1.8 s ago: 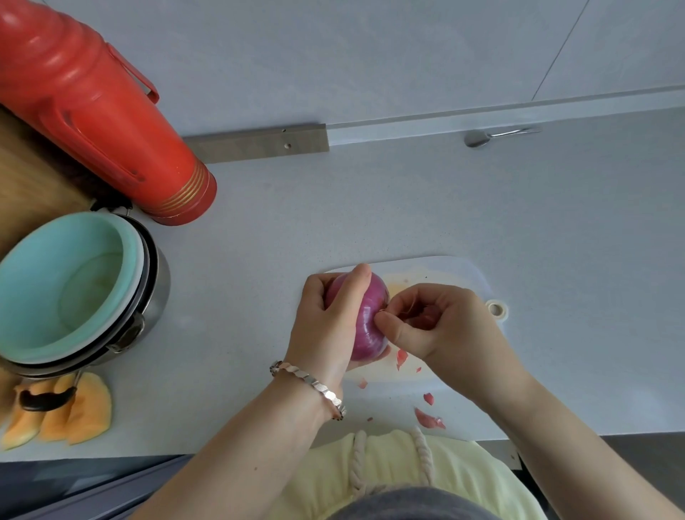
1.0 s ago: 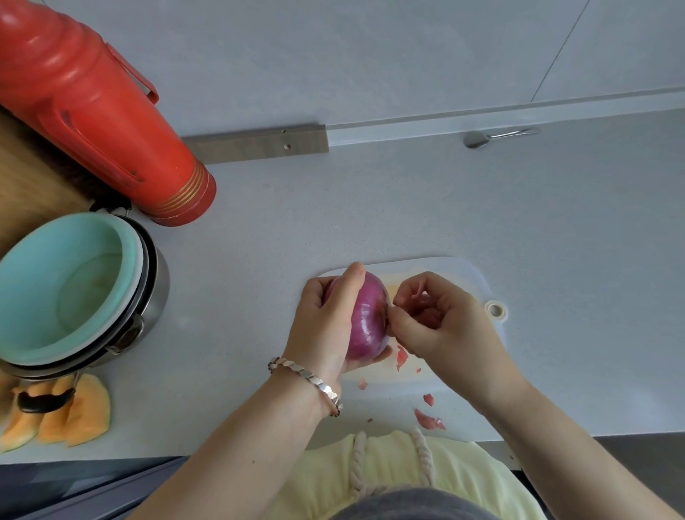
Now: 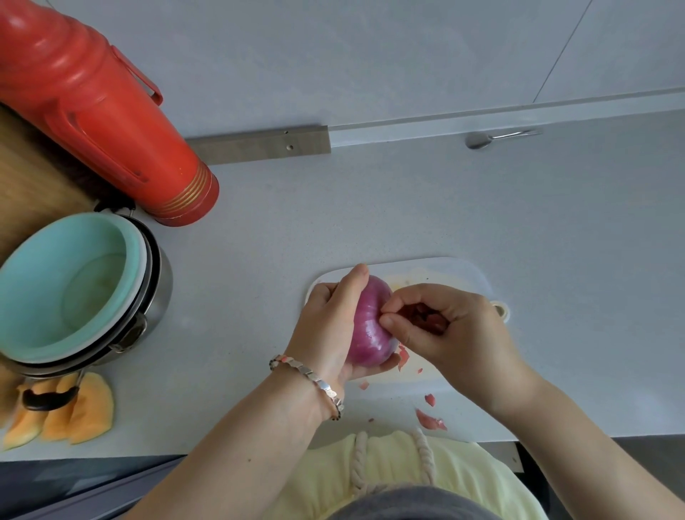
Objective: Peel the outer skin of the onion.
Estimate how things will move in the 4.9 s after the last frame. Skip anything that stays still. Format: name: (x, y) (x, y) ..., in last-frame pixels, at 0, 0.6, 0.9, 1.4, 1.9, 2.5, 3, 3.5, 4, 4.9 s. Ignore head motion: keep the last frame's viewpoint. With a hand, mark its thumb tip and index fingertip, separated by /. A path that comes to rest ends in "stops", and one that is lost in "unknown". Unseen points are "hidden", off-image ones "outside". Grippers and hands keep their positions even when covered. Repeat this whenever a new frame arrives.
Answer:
red onion: (370, 321) (370, 325) (371, 312) (370, 312) (370, 313) (372, 316) (372, 318) (374, 324) (372, 304) (374, 312)
left hand: (371, 264)/(375, 286) (368, 269)/(394, 297) (367, 260)/(391, 290) (374, 266)/(386, 286) (375, 262)/(381, 283) (381, 266)/(377, 284) (380, 267)/(386, 289) (386, 274)/(402, 299) (419, 332)/(375, 269) (412, 323)/(396, 268)
right hand: (378, 322)/(380, 329) (381, 321)/(383, 326) (410, 285)/(416, 305) (403, 295)/(394, 308) (377, 316)/(382, 315) (394, 308)/(399, 322) (386, 310)/(378, 304) (390, 316)/(392, 322) (440, 289)/(419, 291) (409, 307)/(423, 333)

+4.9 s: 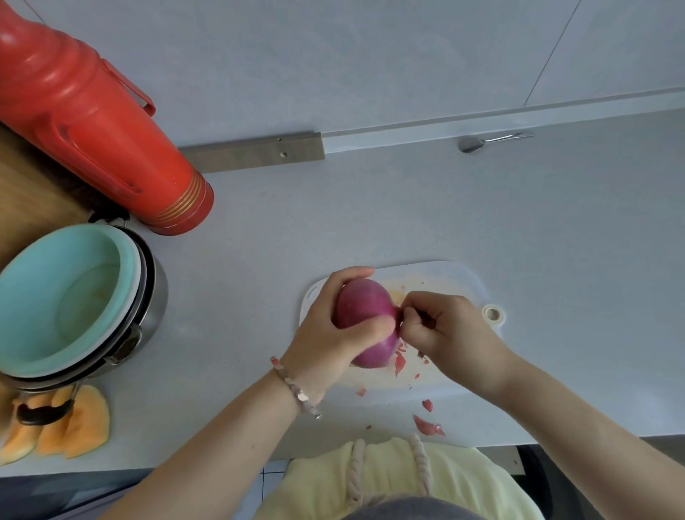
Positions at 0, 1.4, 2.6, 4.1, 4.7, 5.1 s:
red onion: (366, 321) (379, 278) (346, 278) (348, 304) (354, 311) (345, 305)
bunch of purple onion peel: hidden (412, 296) hidden (421, 289) (404, 290) (436, 273)
left hand: (403, 332)/(388, 276) (393, 259)/(381, 252) (375, 282)/(360, 238) (373, 288)/(363, 267) (348, 253)/(362, 266) (331, 255)/(363, 286)
right hand: (402, 315)/(415, 340) (400, 308)/(437, 336) (417, 289)/(401, 300) (378, 288)/(387, 298) (361, 291)/(375, 296) (408, 266)/(411, 285)

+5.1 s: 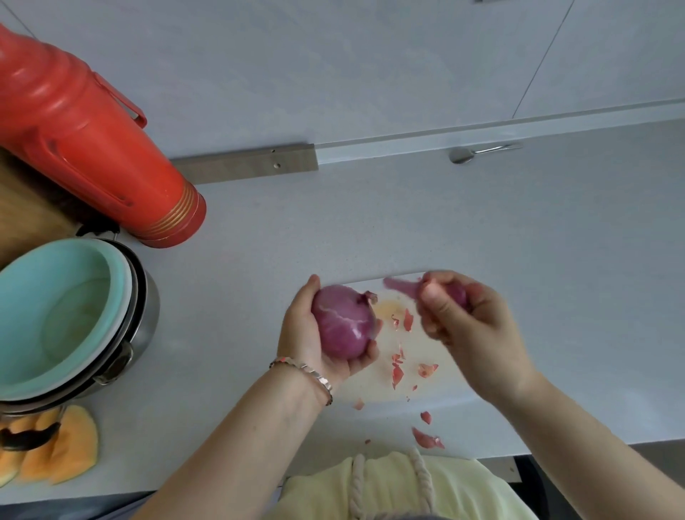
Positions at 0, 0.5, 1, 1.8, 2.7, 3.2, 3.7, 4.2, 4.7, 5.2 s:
red onion: (344, 321) (339, 313) (341, 321) (332, 329) (460, 340) (433, 344) (413, 348) (407, 355) stops
bunch of purple onion peel: (437, 291) (437, 304) (420, 321) (403, 340) (539, 346) (561, 329) (496, 358) (493, 336) (484, 342) (487, 339)
left hand: (329, 271)/(361, 301) (338, 278)/(362, 274) (331, 286)/(365, 284) (329, 300)/(353, 282) (449, 302)/(495, 324) (427, 295)/(465, 318) (410, 305)/(447, 326) (416, 306)/(451, 336) (426, 314)/(446, 348) (427, 312)/(448, 349)
right hand: (409, 285)/(411, 302) (422, 307)/(397, 301) (351, 332)/(381, 329) (362, 336)/(369, 346) (472, 343)/(495, 358) (508, 326)/(522, 341) (446, 350)/(435, 350) (448, 340)/(421, 324) (440, 363)/(430, 358) (443, 360)/(428, 348)

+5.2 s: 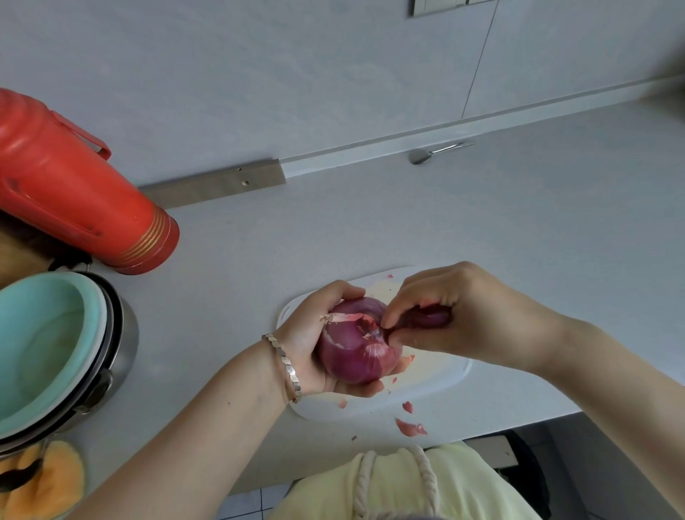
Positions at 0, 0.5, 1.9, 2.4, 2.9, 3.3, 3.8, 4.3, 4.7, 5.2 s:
red onion: (359, 341) (357, 346) (341, 327) (340, 314) (343, 321) (350, 321) (352, 318) (354, 319) (353, 322) (353, 325)
bunch of purple onion peel: (428, 316) (416, 326) (396, 311) (433, 277) (434, 301) (417, 318) (422, 311) (416, 314) (424, 307) (418, 316)
left hand: (377, 300)/(397, 330) (376, 304)/(403, 337) (342, 287)/(367, 306) (328, 279)/(362, 283) (338, 282)/(367, 297) (346, 281)/(369, 292) (343, 277)/(369, 295) (352, 272)/(359, 286) (348, 280)/(365, 294) (348, 278)/(359, 296)
right hand: (392, 340)/(378, 331) (389, 341)/(386, 341) (349, 316)/(361, 325) (412, 255)/(401, 278) (386, 287)/(381, 302) (387, 306)/(382, 311) (382, 303)/(383, 311) (384, 302)/(387, 323) (389, 301)/(386, 314) (387, 308)/(381, 319)

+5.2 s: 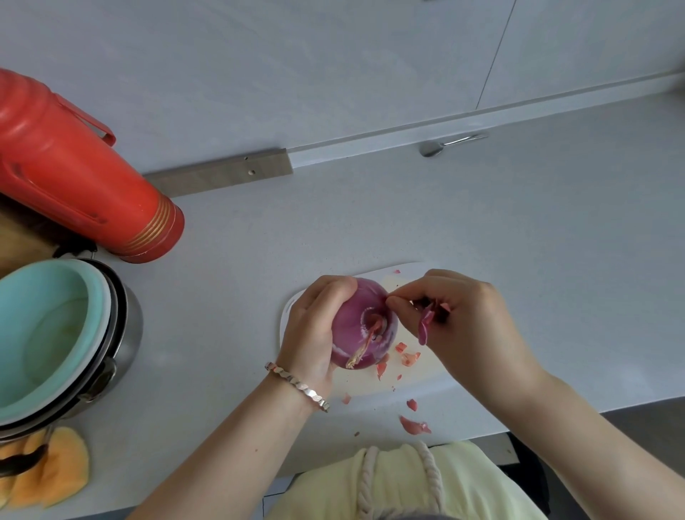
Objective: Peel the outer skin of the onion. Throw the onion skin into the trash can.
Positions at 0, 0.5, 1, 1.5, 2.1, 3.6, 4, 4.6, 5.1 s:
red onion: (361, 323) (361, 324) (363, 333) (353, 322) (365, 335) (347, 312) (498, 357) (560, 417) (565, 420)
bunch of purple onion peel: (429, 316) (434, 312) (430, 320) (458, 304) (429, 327) (468, 294) (596, 380) (573, 519) (517, 491)
left hand: (358, 275)/(367, 293) (354, 284)/(385, 303) (368, 297)/(386, 306) (337, 286)/(378, 300) (382, 288)/(385, 311) (334, 267)/(362, 295) (521, 317)/(513, 350) (588, 387)/(567, 410) (593, 386)/(570, 402)
right hand: (397, 307)/(391, 319) (383, 315)/(385, 310) (392, 321)/(400, 334) (397, 301)/(416, 320) (388, 313)/(389, 334) (439, 283)/(435, 292) (578, 369)/(559, 371) (566, 513)/outside outside/(575, 519)

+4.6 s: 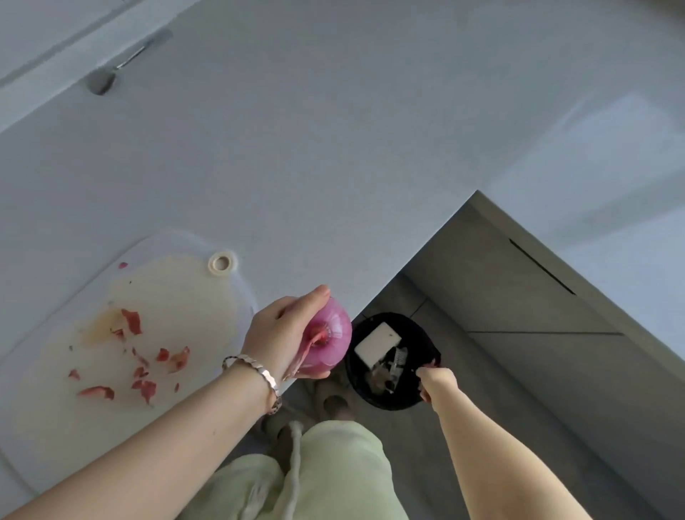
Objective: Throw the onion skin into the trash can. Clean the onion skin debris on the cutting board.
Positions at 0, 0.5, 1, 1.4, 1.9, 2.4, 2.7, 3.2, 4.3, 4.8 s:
red onion: (321, 335) (323, 337) (321, 347) (300, 352) (13, 411) outside outside outside outside outside
bunch of purple onion peel: (429, 371) (384, 380) (384, 380) (384, 380) hidden hidden hidden hidden hidden hidden
small red onion skin scraps: (140, 366) (140, 366) (140, 366) (140, 366) (140, 366) (140, 366) (140, 366) (156, 398) (141, 464) (164, 457)
left hand: (329, 289)/(332, 319) (329, 287)/(329, 311) (330, 296)/(328, 319) (304, 303)/(311, 328) outside/(40, 405) outside outside outside outside outside
right hand: (420, 373)/(422, 382) (434, 374)/(426, 373) (445, 377)/(436, 363) (416, 354)/(408, 346) (151, 305)/(142, 261) (121, 391)/(153, 369) (79, 357)/(93, 330) (120, 354)/(139, 297) (105, 467)/(111, 424) (136, 443)/(143, 402)

